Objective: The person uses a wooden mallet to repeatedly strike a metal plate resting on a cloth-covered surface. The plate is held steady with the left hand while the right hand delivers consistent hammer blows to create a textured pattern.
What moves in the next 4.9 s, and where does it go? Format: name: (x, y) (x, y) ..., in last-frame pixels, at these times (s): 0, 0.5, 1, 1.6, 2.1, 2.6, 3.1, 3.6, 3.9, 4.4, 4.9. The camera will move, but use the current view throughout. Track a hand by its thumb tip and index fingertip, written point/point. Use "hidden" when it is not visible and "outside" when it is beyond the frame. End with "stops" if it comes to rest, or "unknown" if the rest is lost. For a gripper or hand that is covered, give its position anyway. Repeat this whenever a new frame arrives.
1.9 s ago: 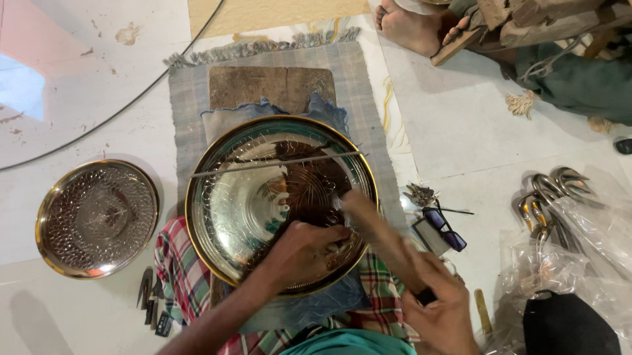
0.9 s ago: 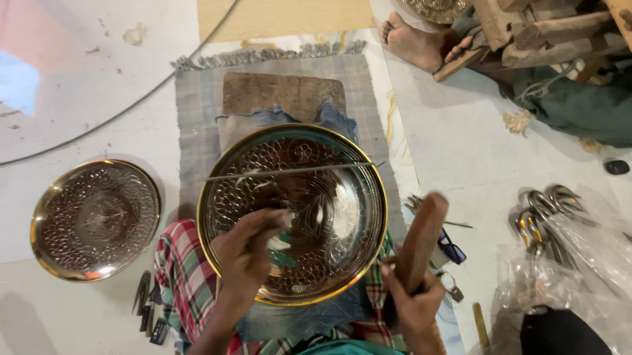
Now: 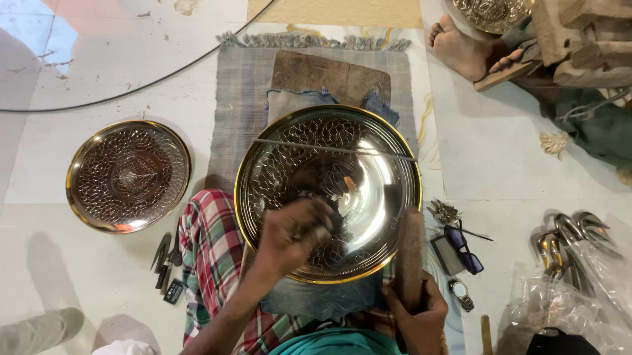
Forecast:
wooden mallet stick: (409, 276) (396, 271) (384, 243) (367, 225) (389, 251) (434, 320) (399, 330) (393, 270) (395, 235) (368, 223) (391, 238)
small metal chisel: (314, 225) (333, 246) (305, 241) (312, 244) (317, 255) (339, 266) (343, 278) (327, 253) (317, 252) (308, 251) (310, 263)
left hand: (323, 223)/(332, 218) (309, 261)/(336, 239) (304, 247)/(311, 243) (304, 259)/(317, 237) (309, 260)/(325, 249) (326, 266)/(356, 264) (318, 270)/(350, 281) (307, 265)/(330, 249) (308, 270)/(317, 242) (304, 267)/(309, 244) (303, 266)/(313, 247)
right hand: (386, 291)/(404, 271) (400, 304)/(411, 261) (402, 274)/(371, 216) (394, 256)/(359, 205) (406, 273)/(384, 230) (406, 338)/(433, 300) (398, 346)/(404, 307) (404, 298)/(401, 253) (417, 268)/(383, 225) (400, 256)/(357, 206) (408, 253)/(361, 212)

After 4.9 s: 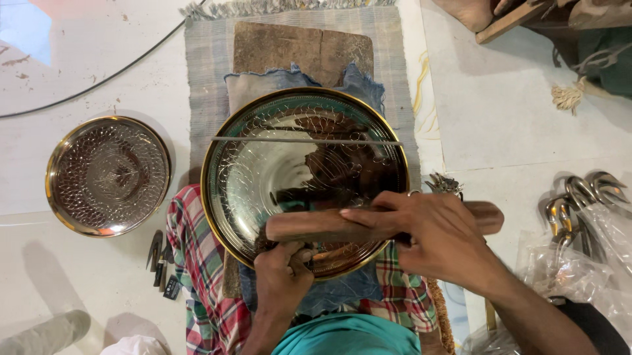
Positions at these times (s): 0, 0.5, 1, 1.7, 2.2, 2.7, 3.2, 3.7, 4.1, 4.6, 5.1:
wooden mallet stick: (383, 223) (405, 253) (428, 319) (390, 216) (356, 206) (340, 197) (397, 225) (409, 303) (417, 320) (430, 281) (407, 273)
small metal chisel: (304, 250) (326, 240) (339, 265) (319, 236) (300, 240) (302, 243) (323, 239) (345, 257) (347, 269) (337, 215) (356, 228)
left hand: (298, 254)/(305, 235) (307, 262)/(327, 240) (315, 263)/(351, 263) (311, 255)/(321, 234) (308, 266)/(303, 241) (305, 261)/(302, 241) (313, 257)/(325, 239) (322, 264)/(357, 256) (329, 268)/(357, 275) (328, 217)/(351, 210) (333, 227)/(369, 226)
right hand: (402, 237)/(350, 198) (410, 282)/(394, 233) (414, 329)/(423, 290) (411, 245)/(380, 206) (386, 235)/(328, 183) (377, 223)/(313, 193) (417, 251)/(388, 198) (413, 332)/(421, 289) (410, 328)/(417, 296) (400, 297)/(429, 265) (388, 297)/(416, 260)

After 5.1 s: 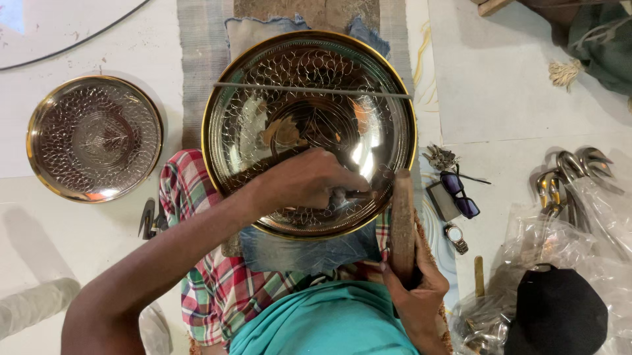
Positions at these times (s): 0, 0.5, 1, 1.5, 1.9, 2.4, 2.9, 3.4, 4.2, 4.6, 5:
wooden mallet stick: (403, 242) (397, 248) (424, 236) (410, 178) (384, 164) (408, 165) (400, 187) (404, 210) (402, 256) (416, 228) (408, 212)
small metal chisel: (355, 194) (351, 196) (346, 190) (316, 183) (314, 184) (299, 198) (309, 185) (317, 192) (332, 187) (333, 186) (323, 189)
left hand: (332, 194)/(369, 192) (323, 194)/(363, 196) (315, 194)/(357, 185) (300, 196)/(315, 170) (298, 202)/(311, 178) (298, 197)/(303, 183) (304, 206)/(312, 175) (309, 200)/(333, 180) (311, 189)/(344, 177) (311, 188)/(344, 179) (305, 199)/(331, 180)
right hand: (384, 265)/(412, 229) (392, 261)/(415, 239) (399, 258)/(419, 224) (421, 204)/(410, 158) (411, 195)/(366, 145) (419, 193)/(354, 149) (422, 216)/(391, 162) (414, 235)/(406, 183) (392, 276)/(413, 243) (400, 255)/(424, 218) (413, 235)/(414, 197)

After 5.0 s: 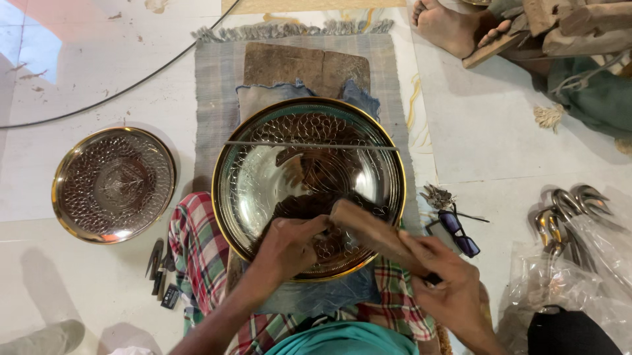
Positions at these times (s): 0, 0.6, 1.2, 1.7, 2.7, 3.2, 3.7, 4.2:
wooden mallet stick: (407, 251) (408, 215) (393, 216) (411, 232) (404, 305) (403, 247) (399, 226) (403, 218)
small metal chisel: (324, 229) (303, 240) (301, 250) (314, 239) (314, 225) (319, 233) (302, 239) (302, 250)
left hand: (307, 239)/(331, 220) (304, 242)/(302, 224) (305, 247)/(304, 232) (311, 252)/(318, 220) (320, 232)/(331, 218) (301, 242)/(322, 218) (306, 255)/(307, 221) (302, 254)/(296, 230)
right hand: (413, 275)/(411, 237) (414, 239)/(359, 192) (407, 240)/(344, 197) (424, 263)/(389, 211) (396, 324)/(413, 287) (399, 273)/(395, 231) (417, 257)/(373, 201) (408, 247)/(345, 194)

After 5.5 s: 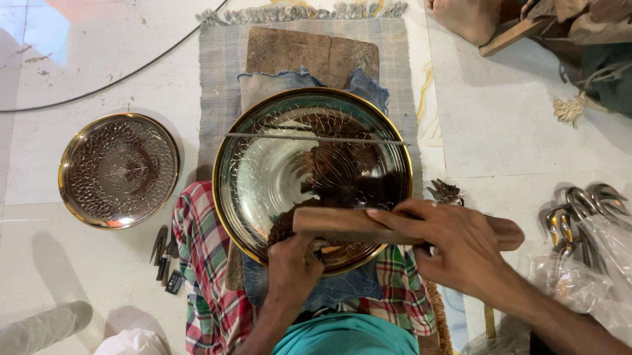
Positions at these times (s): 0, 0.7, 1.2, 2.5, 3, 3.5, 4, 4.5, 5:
wooden mallet stick: (407, 228) (405, 307) (405, 261) (377, 209) (412, 300) (419, 329) (410, 314) (399, 272) (361, 219)
small metal chisel: (314, 243) (342, 255) (306, 231) (280, 253) (347, 246) (351, 260) (347, 256) (317, 236) (309, 235)
left hand: (311, 251)/(321, 228) (319, 250)/(350, 251) (302, 241)/(307, 227) (290, 241)/(290, 232) (323, 251)/(364, 246) (333, 256)/(360, 266) (334, 248)/(362, 253) (308, 245)/(316, 221) (302, 253)/(302, 223)
right hand: (416, 249)/(374, 203) (403, 319)/(421, 285) (394, 281)/(413, 240) (391, 230)/(362, 185) (402, 324)/(424, 286) (403, 326)/(433, 299) (397, 320)/(420, 287) (388, 294)/(404, 256) (387, 251)/(354, 197)

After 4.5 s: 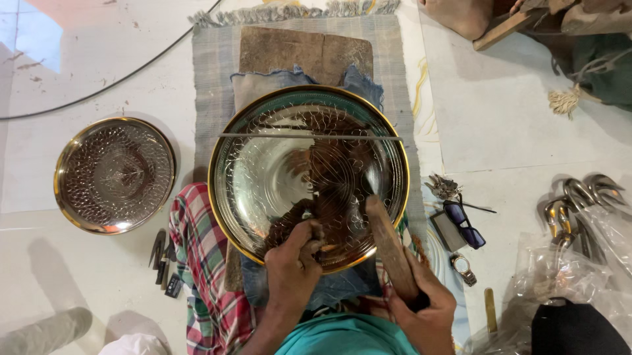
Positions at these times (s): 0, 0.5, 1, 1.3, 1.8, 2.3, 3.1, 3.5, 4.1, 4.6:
wooden mallet stick: (399, 268) (360, 217) (383, 210) (411, 242) (442, 288) (410, 321) (414, 313) (411, 311) (411, 257) (362, 207)
small metal chisel: (316, 235) (308, 234) (318, 234) (323, 242) (345, 246) (351, 265) (359, 260) (358, 258) (320, 232) (309, 233)
left hand: (307, 244)/(315, 219) (301, 252)/(301, 222) (312, 255)/(319, 226) (315, 250)/(335, 227) (332, 248)/(359, 242) (332, 259)/(348, 269) (341, 250)/(369, 262) (337, 250)/(362, 260) (307, 245)/(322, 227) (306, 249)/(308, 232)
right hand: (389, 291)/(404, 252) (386, 248)/(351, 195) (407, 234)/(360, 190) (418, 259)/(393, 206) (421, 314)/(445, 274) (405, 323)/(421, 295) (406, 324)/(428, 291) (406, 321)/(427, 292) (404, 284)/(419, 240) (392, 239)/(357, 184)

